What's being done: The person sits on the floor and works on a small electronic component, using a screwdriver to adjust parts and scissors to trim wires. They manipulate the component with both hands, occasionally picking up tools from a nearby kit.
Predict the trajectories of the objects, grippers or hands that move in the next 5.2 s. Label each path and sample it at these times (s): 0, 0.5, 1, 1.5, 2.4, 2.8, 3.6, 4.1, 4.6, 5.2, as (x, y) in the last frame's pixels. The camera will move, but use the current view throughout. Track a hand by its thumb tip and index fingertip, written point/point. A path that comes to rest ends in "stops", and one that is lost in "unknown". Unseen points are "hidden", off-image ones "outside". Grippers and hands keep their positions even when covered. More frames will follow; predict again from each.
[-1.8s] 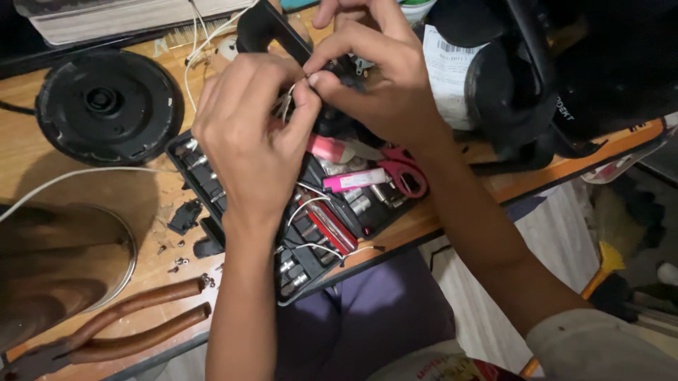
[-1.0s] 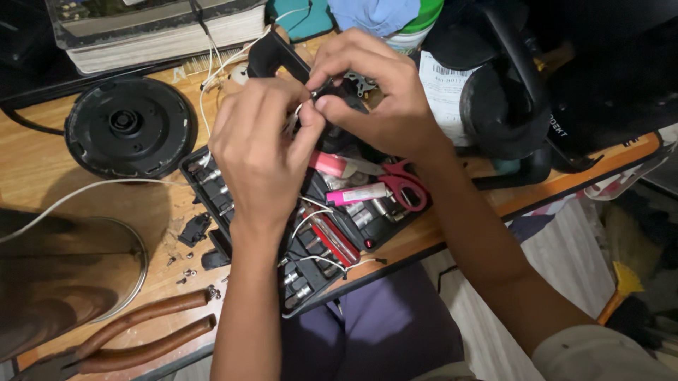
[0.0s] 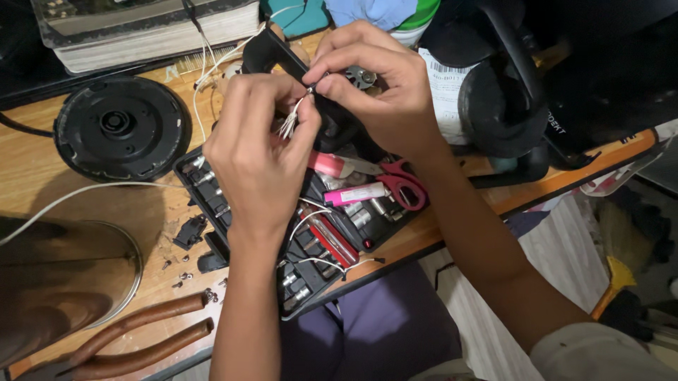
white wire bundle with black tip: (290, 120) (284, 122) (284, 122) (284, 117) (283, 110) (285, 110) (307, 84) (312, 90) (304, 89) (283, 111)
right hand: (320, 83)/(317, 74) (318, 82)/(316, 72) (321, 77)/(318, 70) (324, 77)/(322, 68) (315, 82)/(310, 63) (329, 69)/(325, 56) (329, 71)/(328, 66) (323, 84)/(326, 79) (326, 74)/(320, 73) (321, 82)/(325, 62)

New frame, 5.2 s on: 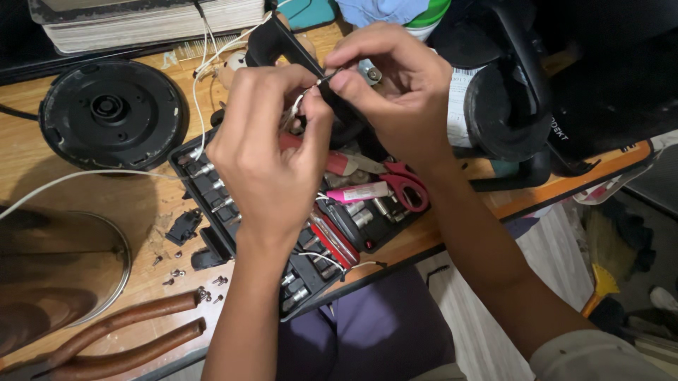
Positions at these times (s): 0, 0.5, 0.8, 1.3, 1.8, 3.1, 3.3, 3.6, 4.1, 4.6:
white wire bundle with black tip: (297, 105) (295, 110) (290, 127) (304, 170) (321, 135) (327, 132) (322, 130) (325, 132) stops
left hand: (314, 88)/(306, 86) (318, 87)/(310, 83) (321, 91)/(312, 86) (308, 87)/(305, 93) (312, 90)/(311, 88) (316, 96)/(309, 85) (310, 94)/(309, 81) (317, 92)/(307, 89) (314, 97)/(308, 97) (311, 102)/(300, 103)
right hand: (335, 77)/(341, 57) (333, 77)/(350, 55) (332, 81)/(348, 53) (320, 100)/(320, 82) (326, 104)/(326, 94) (327, 98)/(330, 94) (326, 101)/(330, 95) (326, 101)/(330, 97) stops

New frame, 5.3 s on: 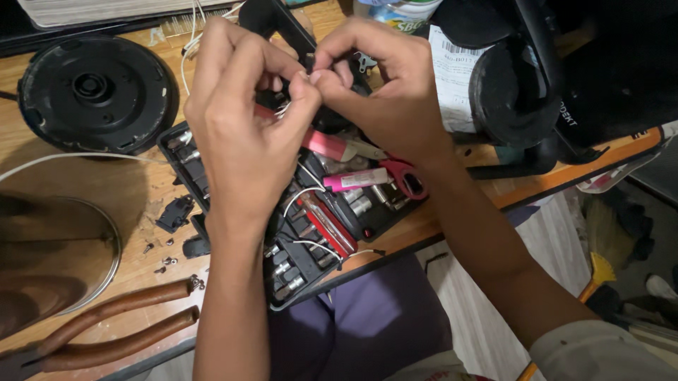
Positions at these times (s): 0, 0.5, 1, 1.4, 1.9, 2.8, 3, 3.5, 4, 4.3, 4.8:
white wire bundle with black tip: (284, 109) (317, 88) (324, 87) (294, 103) (292, 109) (297, 131) (302, 118) (332, 72) (293, 95) (324, 59) (332, 54)
left hand: (303, 76)/(285, 81) (310, 81)/(299, 86) (296, 82)/(297, 67) (318, 88)/(308, 78) (306, 86)/(298, 80) (271, 60)/(275, 77) (291, 53)/(275, 80) (325, 80)/(325, 74) (315, 69)/(308, 62) (323, 76)/(315, 64) (324, 75)/(316, 67)
right hand: (318, 75)/(325, 73) (329, 79)/(334, 77) (342, 76)/(343, 72) (336, 81)/(341, 76) (328, 77)/(328, 69) (328, 77)/(322, 73) (338, 62)/(333, 56) (355, 43)/(345, 49) (333, 60)/(328, 31) (333, 57)/(334, 43) (349, 37)/(343, 32)

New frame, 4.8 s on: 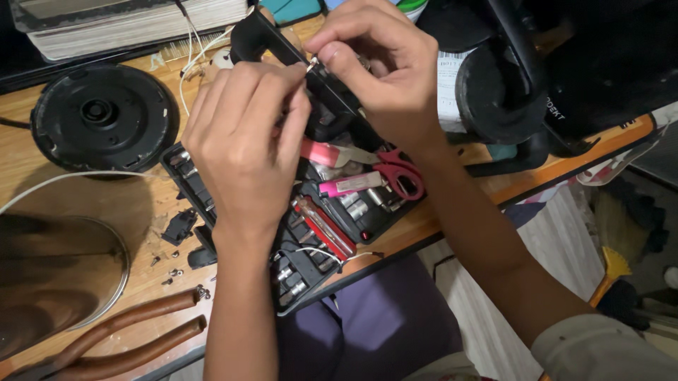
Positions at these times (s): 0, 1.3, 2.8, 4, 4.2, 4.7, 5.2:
white wire bundle with black tip: (310, 67) (312, 76) (280, 107) (289, 177) (290, 188) (297, 109) (304, 114)
right hand: (326, 49)/(319, 45) (326, 59)/(329, 55) (402, 183)/(406, 155) (405, 184)/(397, 165) (465, 157)/(461, 143) (451, 192)/(445, 178) (375, 175)/(371, 159)

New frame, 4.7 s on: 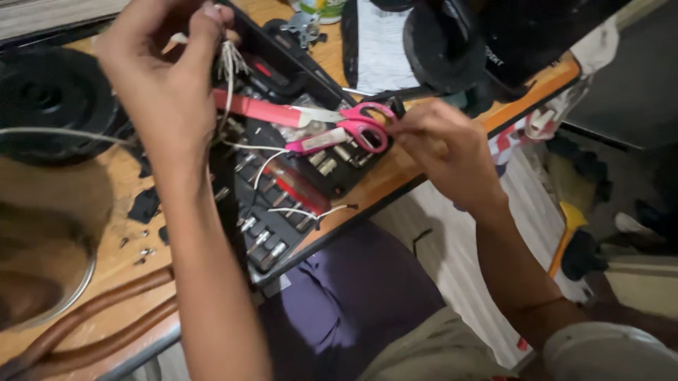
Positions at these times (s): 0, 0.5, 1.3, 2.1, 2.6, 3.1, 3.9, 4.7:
white wire bundle with black tip: (230, 61) (240, 69) (275, 88) (331, 130) (331, 136) (326, 143) (255, 149) (263, 145)
pink utility knife: (255, 109) (255, 109) (352, 90) (386, 131) (392, 129) (385, 110) (269, 88) (281, 82)
left hand: (207, 6)/(214, 1) (204, 8)/outside (247, 32)/(245, 21) (316, 80)/(319, 70) (324, 84)/(330, 72) (324, 94)/(327, 75) (226, 97)/(224, 102) (245, 88)/(238, 86)
right hand: (401, 140)/(393, 126) (323, 129)/(318, 114) (383, 127)/(366, 89) (398, 149)/(378, 128) (403, 146)/(393, 137) (393, 123)/(388, 96) (288, 81)/(264, 63) (293, 83)/(280, 56)

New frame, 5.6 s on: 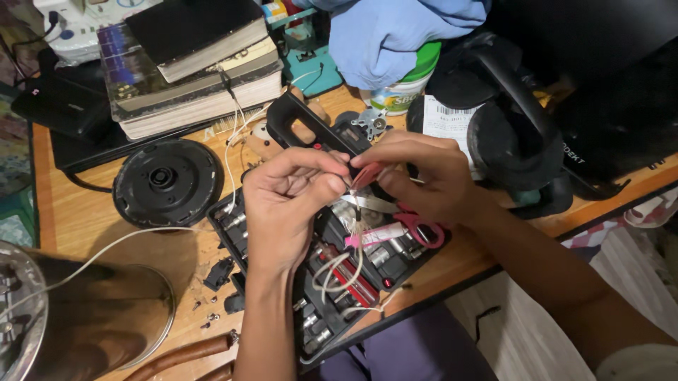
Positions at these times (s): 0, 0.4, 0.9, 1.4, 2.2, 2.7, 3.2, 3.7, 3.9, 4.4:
white wire bundle with black tip: (355, 235) (361, 240) (363, 237) (361, 239) (369, 229) (364, 237) (367, 240) (362, 201) (366, 191) (374, 182)
pink utility knife: (368, 175) (366, 175) (371, 174) (375, 181) (376, 170) (378, 179) (371, 184) (380, 133) (383, 126) (383, 123)
left hand: (340, 181)/(335, 166) (342, 182)/(336, 167) (340, 179)/(337, 168) (344, 176)/(339, 170) (351, 181)/(353, 171) (338, 193)/(340, 186) (345, 194)/(346, 186) (334, 163)/(336, 146) (338, 156)/(341, 143) (342, 150)/(346, 138)
right hand: (378, 173)/(362, 159) (379, 173)/(361, 159) (389, 167)/(365, 158) (375, 194)/(377, 174) (365, 200)/(366, 193) (386, 172)/(370, 177) (376, 182)/(367, 181) (380, 140)/(379, 141) (383, 135)/(381, 135) (386, 127)/(378, 128)

